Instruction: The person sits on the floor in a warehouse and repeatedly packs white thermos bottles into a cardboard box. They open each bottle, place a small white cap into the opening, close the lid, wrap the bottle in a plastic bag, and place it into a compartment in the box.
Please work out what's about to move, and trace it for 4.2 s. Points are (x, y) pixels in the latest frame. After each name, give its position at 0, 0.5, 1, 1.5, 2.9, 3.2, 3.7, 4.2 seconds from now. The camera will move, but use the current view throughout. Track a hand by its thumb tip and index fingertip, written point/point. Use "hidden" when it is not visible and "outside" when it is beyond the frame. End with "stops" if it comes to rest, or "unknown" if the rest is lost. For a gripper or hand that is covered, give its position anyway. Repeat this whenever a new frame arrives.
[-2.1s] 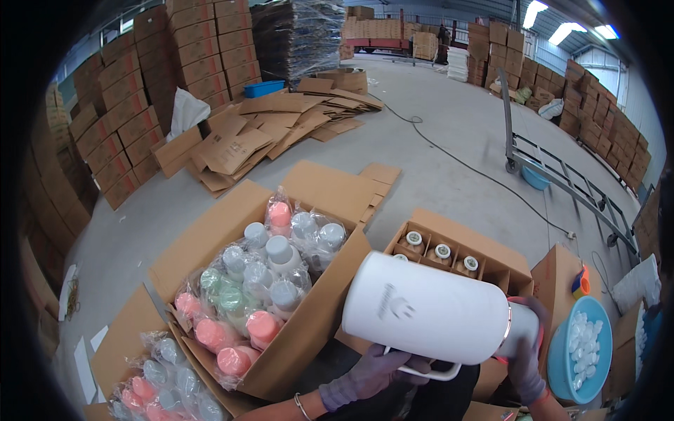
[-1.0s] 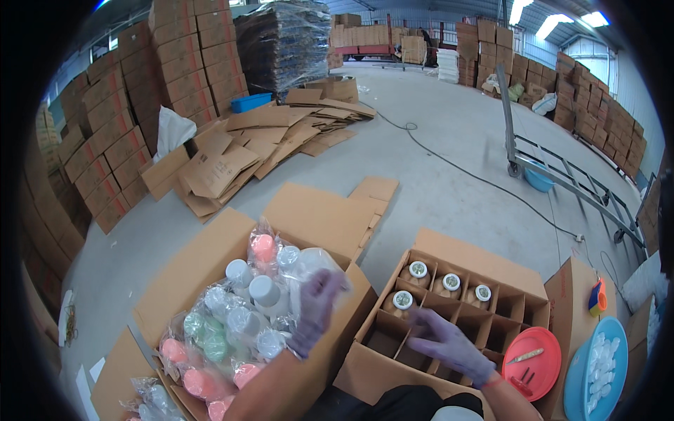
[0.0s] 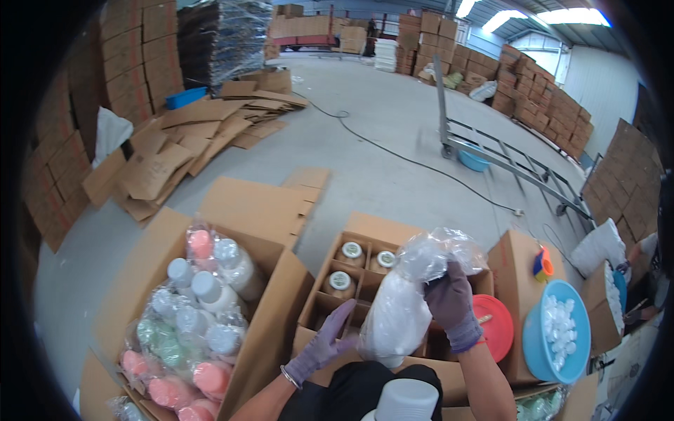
white thermos bottle: (405, 408) (405, 408) (405, 408) (405, 408) (201, 298) (245, 291) (238, 303) (239, 305)
white thermos bottle: (398, 314) (381, 313) (387, 304) (387, 304) (387, 304) (387, 304) (385, 305) (402, 325)
clear plastic bag: (416, 279) (412, 268) (470, 256) (429, 328) (210, 302) (249, 282) (244, 298) (244, 301)
gray thermos cup lid: (423, 258) (393, 253) (395, 254) (397, 255) (397, 255) (397, 255) (400, 256) (433, 386)
left hand: (362, 339)/(353, 304) (397, 280)/(387, 290) (419, 281)/(421, 257) (357, 349)/(358, 343) (205, 338)/(207, 331) (233, 315)/(229, 309) (248, 303)/(248, 304) (339, 275)/(370, 276)
right hand: (451, 256)/(436, 245) (388, 323)/(398, 282) (460, 289)/(466, 285) (453, 352)/(468, 328) (289, 367)/(278, 351) (314, 388)/(309, 374) (394, 319)/(411, 313) (430, 363)/(439, 339)

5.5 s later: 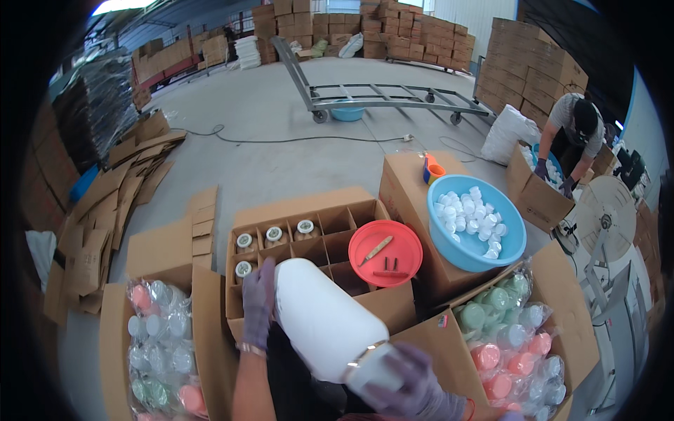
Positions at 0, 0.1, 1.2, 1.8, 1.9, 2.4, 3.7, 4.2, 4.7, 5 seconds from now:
white thermos bottle: (326, 321) (311, 330) (301, 372) (304, 375) (310, 372) (304, 376) hidden (306, 368) stops
gray thermos cup lid: (379, 370) (344, 392) (385, 252) stops
round gray thermos base with black center: hidden hidden (328, 344) (334, 346) (342, 346) (320, 354) (258, 262) (256, 271) (246, 323) (249, 311)
silver glass thermos liner: (305, 229) (305, 229) (305, 229) (305, 229) (305, 229) (305, 229) (293, 212) (299, 265) (308, 337) hidden
left hand: (267, 262)/(276, 280) (278, 253)/(281, 273) (286, 361)/(291, 341) (284, 345)/(292, 326) (252, 363)/(264, 335) (280, 376)/(275, 323) (255, 265)/(263, 256) (304, 285)/(288, 265) (257, 327)/(274, 315) (241, 322)/(240, 314)
right hand: (377, 393)/(384, 373) (369, 403)/(359, 397) (355, 327)/(341, 322) (355, 354)/(329, 329) (366, 328)/(355, 299) (339, 342)/(320, 320) (303, 221)/(292, 201) (312, 264)/(300, 236) (319, 331)/(305, 311) (310, 352)/(317, 345)

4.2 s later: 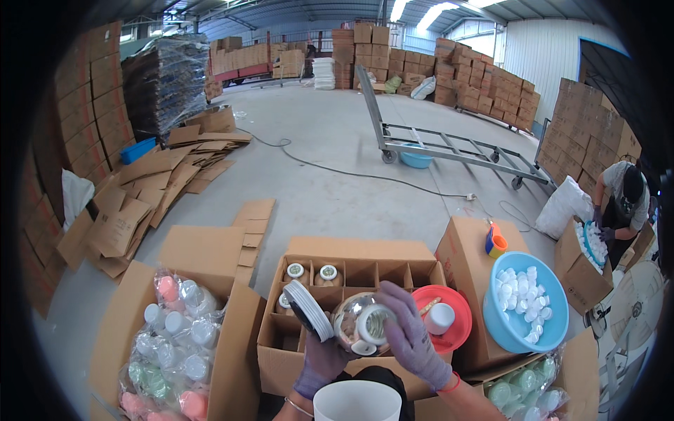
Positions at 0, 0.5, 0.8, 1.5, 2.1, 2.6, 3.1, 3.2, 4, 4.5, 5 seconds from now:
white thermos bottle: (357, 405) (357, 405) (357, 405) outside outside outside outside outside outside (305, 393) (303, 387)
round gray thermos base with black center: (309, 310) (287, 363) (291, 350) (369, 403) outside outside (447, 407) (418, 406) outside hidden hidden
silver glass thermos liner: (363, 323) (353, 395) hidden hidden hidden hidden hidden hidden hidden hidden hidden
small white stopper cap: hidden hidden hidden hidden hidden hidden hidden hidden hidden (501, 311) (443, 367)
left hand: (360, 340)/(346, 316) (303, 374)/(323, 366) (284, 363)/(282, 352) (336, 399)/(343, 379) outside outside outside/(353, 413) outside/(336, 413) outside (264, 417)/outside (275, 415)/(282, 409)
right hand: (383, 331)/(380, 301) (367, 393)/(356, 369) (347, 407)/(354, 400) outside/(389, 405) (453, 420)/(441, 404) (456, 402)/(439, 393) (449, 398)/(445, 373) (443, 414)/(441, 392) outside (495, 318)/(492, 309) (452, 372)/(458, 347)

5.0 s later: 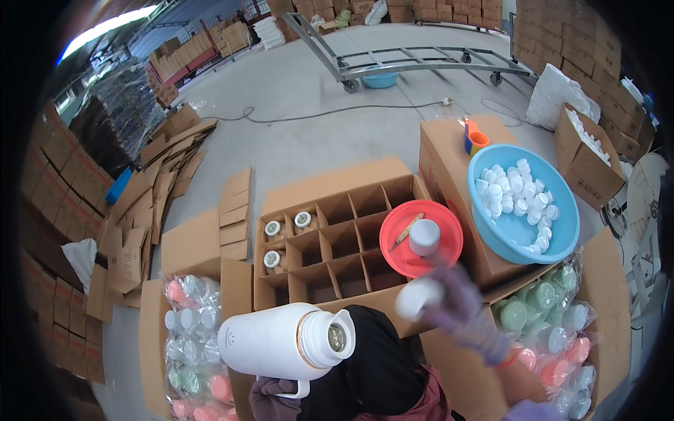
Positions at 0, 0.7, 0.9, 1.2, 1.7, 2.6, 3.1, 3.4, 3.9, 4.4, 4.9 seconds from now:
white thermos bottle: (279, 341) (287, 340) (279, 332) (281, 327) (260, 318) (226, 385) (302, 392) (213, 284) stops
clear plastic bag: hidden hidden hidden hidden (357, 375) (357, 375) (298, 305) (293, 206) (280, 163) (320, 284) (354, 364)
gray thermos cup lid: (423, 237) (423, 237) (426, 234) (390, 255) (330, 295) (247, 312) (249, 319) (335, 349) stops
small white stopper cap: (417, 299) (349, 328) (325, 307) (331, 299) hidden hidden hidden hidden hidden hidden hidden
left hand: (265, 374)/(267, 368) (277, 376)/(280, 377) (267, 366)/(272, 366) (267, 362)/(274, 361) (247, 365)/(253, 359) (252, 404)/(248, 396) (260, 404)/(251, 399) outside/(313, 420) (281, 240)/(267, 220) (279, 320)/(288, 313) outside
right hand: (429, 305)/(431, 272) (347, 324)/(359, 324) (390, 256)/(396, 232) (383, 288)/(391, 230) (322, 303)/(324, 263) (336, 349)/(336, 338) (323, 254)/(326, 260) (349, 156)/(342, 167) (329, 101)/(329, 104) (373, 276)/(373, 260) outside

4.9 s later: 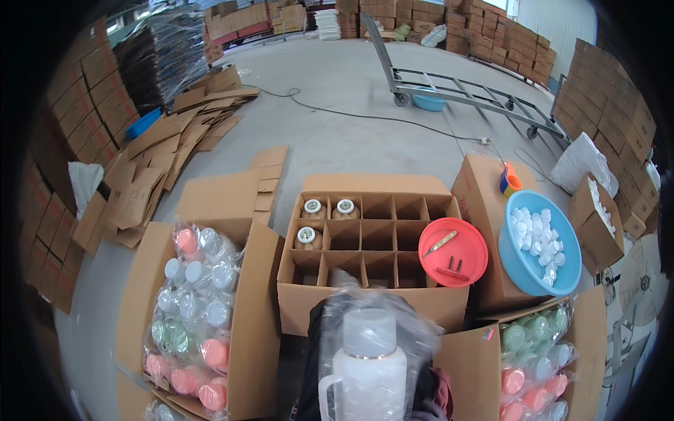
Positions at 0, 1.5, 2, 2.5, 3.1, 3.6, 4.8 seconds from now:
white thermos bottle: (201, 280) (203, 282) (207, 281) (204, 286) (229, 244) (369, 371) (361, 358)
clear plastic bag: (374, 353) (236, 239) stops
gray thermos cup lid: (196, 272) (187, 267) (192, 271) (346, 215) (460, 265) stops
round gray thermos base with black center: hidden hidden hidden hidden (250, 197) (379, 332) (351, 325)
left hand: outside (199, 251)/(197, 255) (207, 279)/(184, 261) (204, 269)/(198, 265) (208, 283)/(200, 276) (339, 310)/(363, 299) (290, 317)/(313, 304)
right hand: outside (273, 328)/(266, 318) (255, 320)/(252, 307) (360, 233)/(360, 227) (359, 226)/(350, 217) (395, 359)/(406, 344) (396, 328)/(391, 298)

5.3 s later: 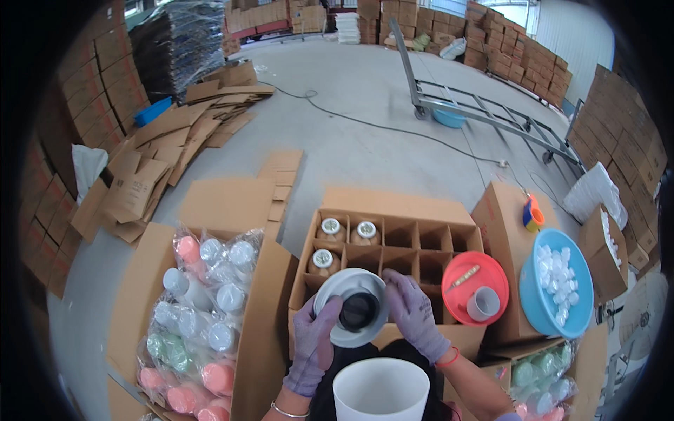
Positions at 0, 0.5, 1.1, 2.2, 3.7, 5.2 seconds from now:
white thermos bottle: (380, 398) (380, 398) (380, 398) (374, 411) outside (425, 401)
round gray thermos base with black center: (354, 307) (273, 302) (299, 266) (392, 376) outside (504, 401)
silver glass thermos liner: (323, 262) (322, 264) (361, 280) hidden hidden hidden
left hand: (343, 306)/(344, 295) (259, 308)/(257, 296) (331, 282)/(349, 266) (376, 392)/(390, 374) outside/(376, 416) (410, 404)/(422, 391)
right hand: (383, 304)/(384, 281) (318, 275)/(314, 258) (355, 348)/(348, 298) (419, 357)/(397, 356) outside/(469, 403) (497, 377)/(494, 354)

